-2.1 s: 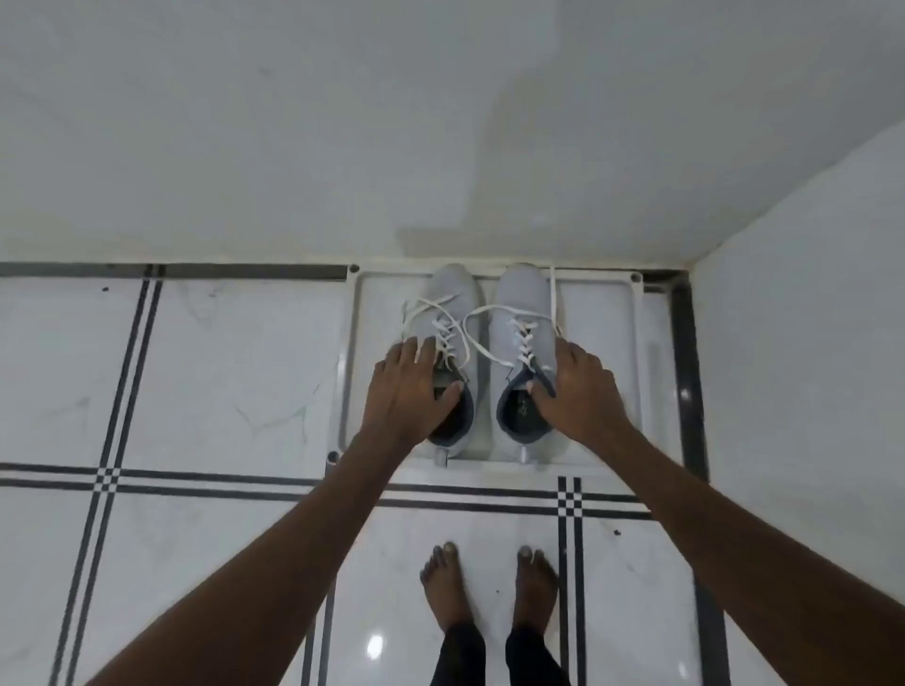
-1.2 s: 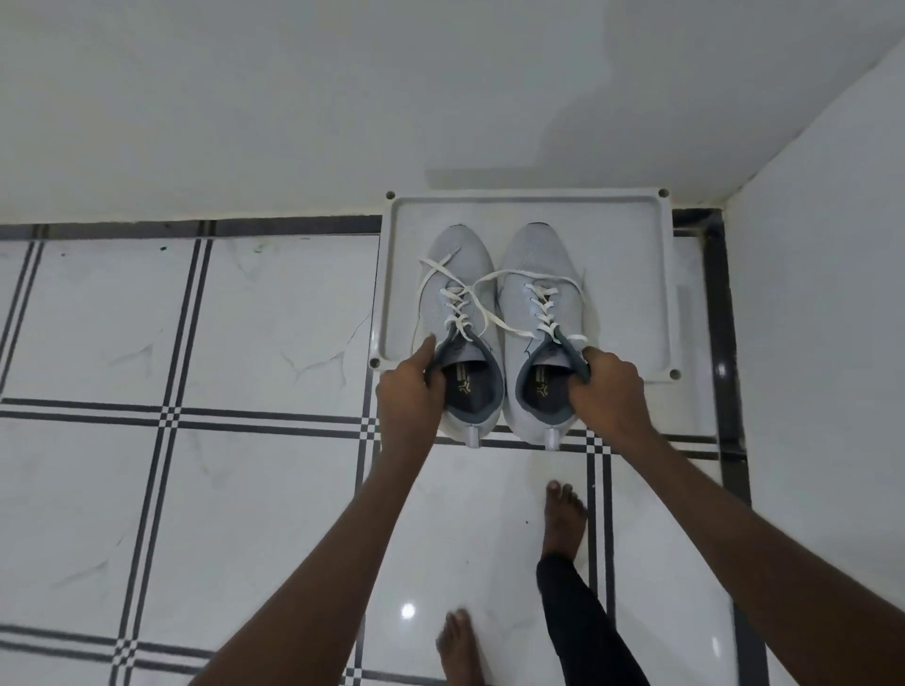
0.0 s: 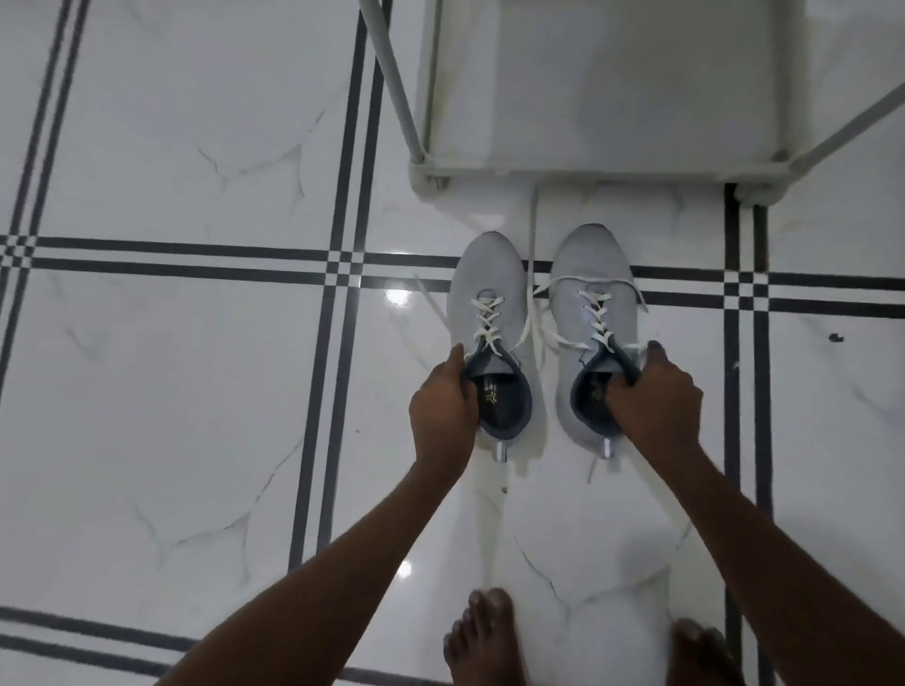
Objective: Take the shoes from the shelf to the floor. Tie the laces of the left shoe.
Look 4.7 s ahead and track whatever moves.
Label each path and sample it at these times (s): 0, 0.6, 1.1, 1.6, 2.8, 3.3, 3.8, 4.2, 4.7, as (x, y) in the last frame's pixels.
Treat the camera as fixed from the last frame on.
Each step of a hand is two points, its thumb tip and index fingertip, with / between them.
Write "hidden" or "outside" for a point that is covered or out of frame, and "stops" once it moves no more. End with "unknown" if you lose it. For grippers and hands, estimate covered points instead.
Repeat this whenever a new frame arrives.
grey sneaker with white laces: (492, 339) (410, 326) (402, 338) (407, 335) (387, 346) (381, 351) (381, 351) (388, 337) (387, 342)
left hand: (461, 380)/(459, 344) (401, 363)/(391, 334) (347, 335)/(347, 347) (397, 352)/(388, 347) (368, 306)/(377, 312) (365, 278)/(376, 309) (346, 292)/(356, 285) (305, 346)/(309, 353) (376, 341)/(367, 340)
right hand: (627, 380)/(646, 368) (435, 320)/(445, 321) (457, 284)/(442, 295) (437, 324)/(424, 315) (405, 283)/(402, 286) (384, 285)/(377, 290) (365, 308)/(349, 311) (466, 269)/(468, 268) (411, 332)/(409, 336)

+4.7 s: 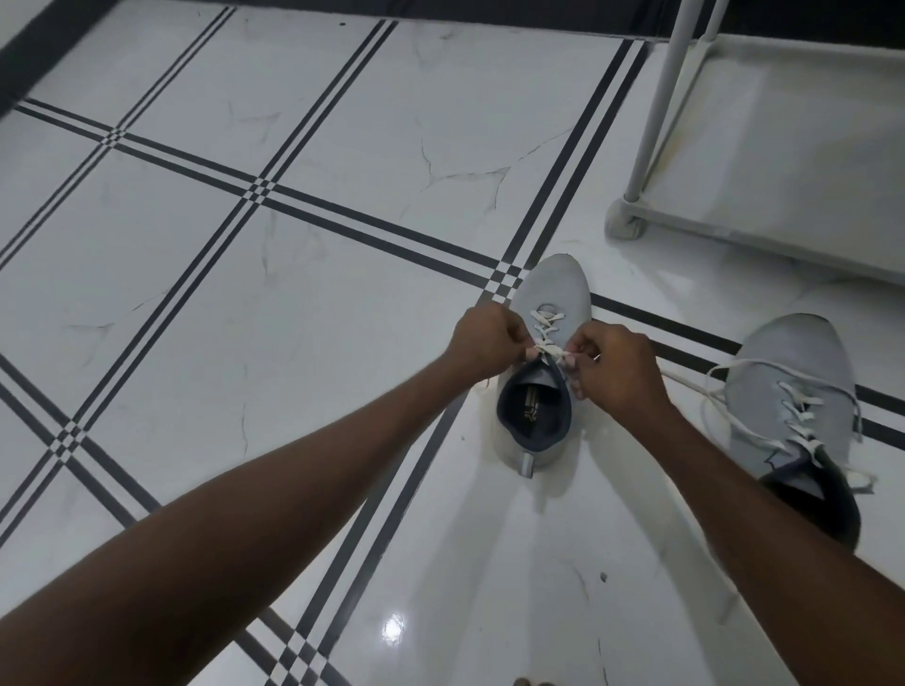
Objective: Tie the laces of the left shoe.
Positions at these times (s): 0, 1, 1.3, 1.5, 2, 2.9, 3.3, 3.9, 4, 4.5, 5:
grey sneaker with white laces: (543, 359) (543, 371) (541, 370) (542, 371) (542, 371) (552, 378) (556, 375) (553, 375) (553, 377) (546, 388) (539, 380)
left hand: (532, 354)/(522, 351) (496, 337)/(497, 351) (537, 306)/(540, 314) (533, 318)/(552, 312) (541, 336)/(553, 337) (546, 350)/(543, 358) (486, 361)/(494, 369) (528, 368)/(525, 363) (532, 366)/(529, 361) (512, 387)/(507, 400) (566, 351)/(556, 344)
right hand: (573, 359)/(571, 361) (590, 365)/(583, 366) (561, 323)/(555, 325) (563, 331)/(547, 314) (550, 333)/(542, 315) (566, 363)/(555, 364) (616, 381)/(608, 382) (575, 369)/(572, 354) (570, 370)/(570, 363) (571, 394)/(584, 402) (646, 353)/(647, 333)

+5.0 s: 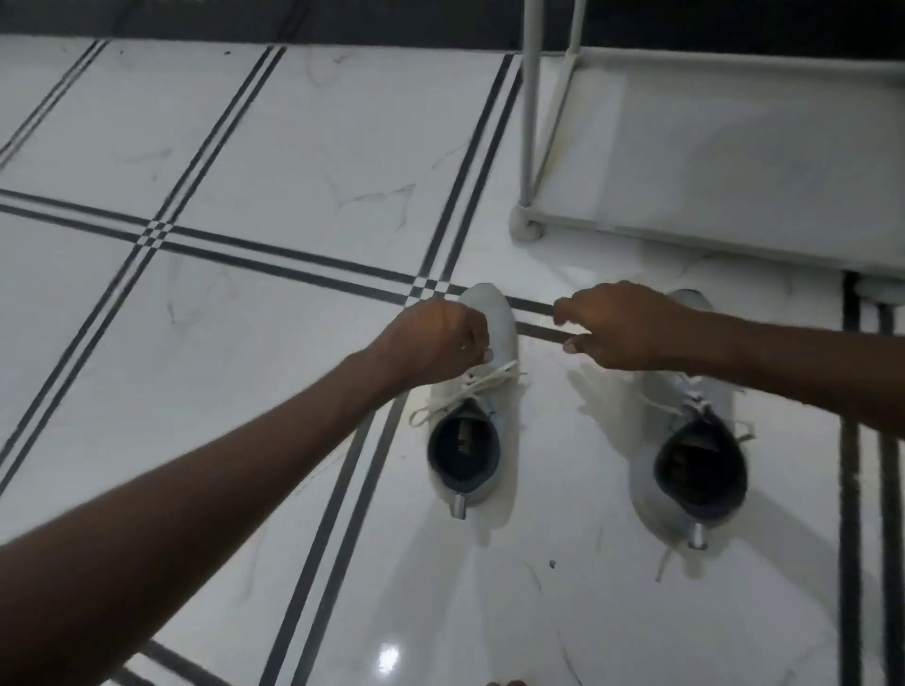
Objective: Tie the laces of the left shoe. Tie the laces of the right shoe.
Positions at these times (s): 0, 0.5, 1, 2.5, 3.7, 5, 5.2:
grey sneaker with white laces: (690, 413) (719, 407) (718, 411) (735, 397) (739, 397) (738, 405) (765, 405)
left hand: (488, 353)/(479, 346) (670, 416)/(683, 388) (622, 386)/(628, 403) (731, 348)/(739, 343) (703, 408)/(691, 389) (635, 417)/(624, 416) (681, 363)/(680, 370)
right hand: (562, 343)/(560, 323) (739, 428)/(745, 420) (801, 448)/(779, 453) (751, 362)/(728, 361) (795, 357)/(838, 379) (790, 436)/(793, 440) (812, 425)/(813, 428)

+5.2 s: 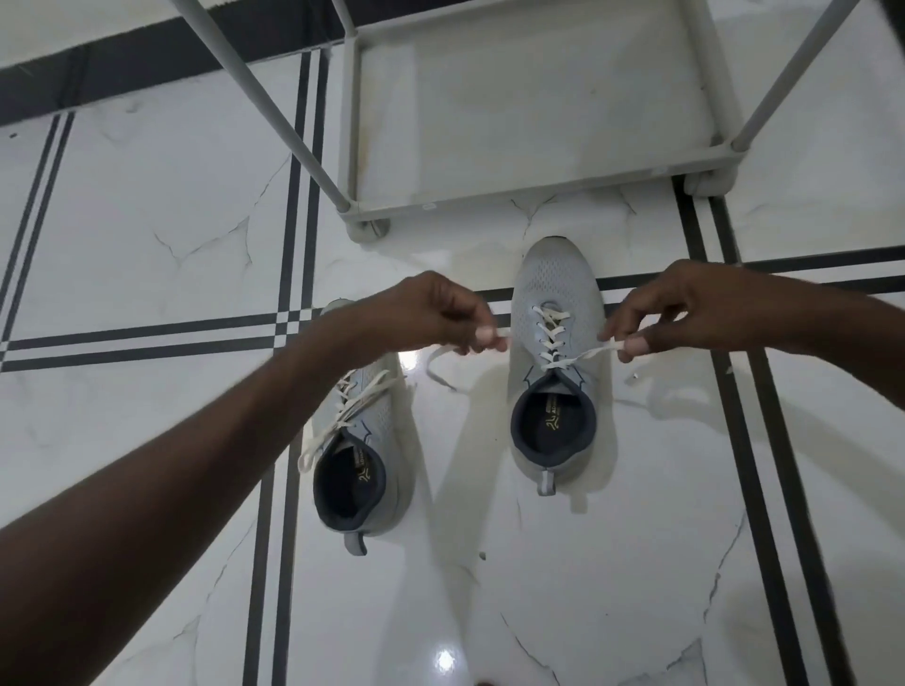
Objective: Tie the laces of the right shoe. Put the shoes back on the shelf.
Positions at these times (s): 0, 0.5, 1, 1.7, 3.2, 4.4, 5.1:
grey sneaker with white laces: (356, 421) (356, 421) (356, 421) (356, 421) (356, 421) (367, 401) hidden
grey sneaker with white laces: (556, 359) (553, 361) (553, 359) (554, 357) (549, 365) (494, 368) (430, 214)
left hand: (492, 336)/(498, 341) (551, 296)/(558, 307) (543, 329)/(555, 331) (556, 340)/(543, 342) (523, 358)/(510, 366) (384, 455)/(375, 435) (102, 460)/(128, 380)
right hand: (623, 354)/(622, 358) (561, 319)/(554, 315) (561, 328)/(541, 308) (564, 332)/(546, 335) (595, 357)/(583, 364) (518, 414)/(529, 382) (521, 318)/(502, 243)

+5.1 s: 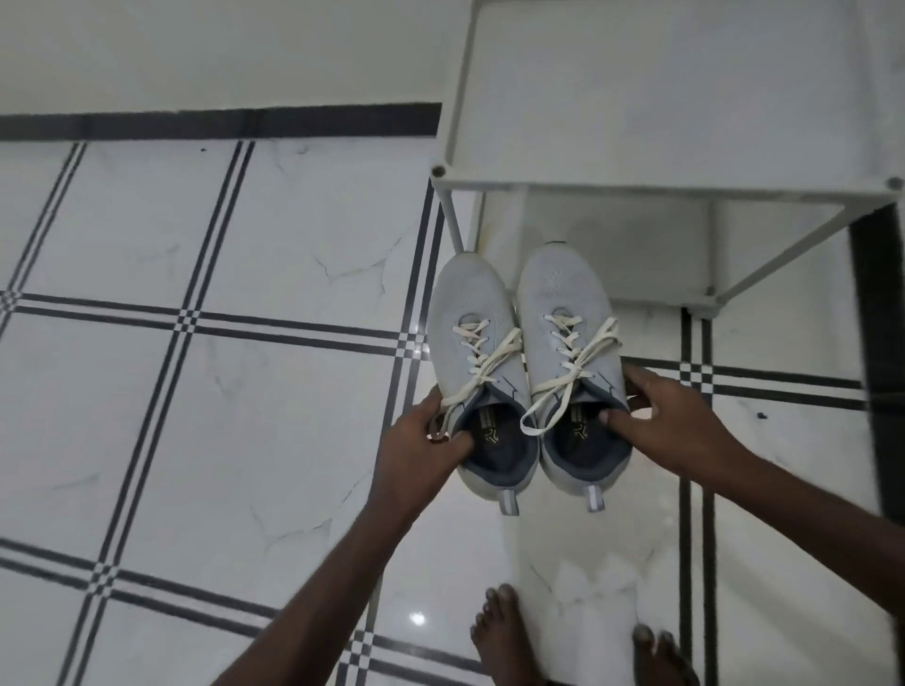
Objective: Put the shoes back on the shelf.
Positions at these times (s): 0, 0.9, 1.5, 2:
grey sneaker with white laces: (481, 373) outside outside (626, 10)
grey sneaker with white laces: (571, 368) outside outside (732, 7)
left hand: (465, 439)/(473, 414) outside (618, 13)/(610, 17) (603, 65)/(579, 45)
right hand: (601, 418)/(596, 385) outside (772, 17)/(765, 12) (756, 42)/(754, 35)

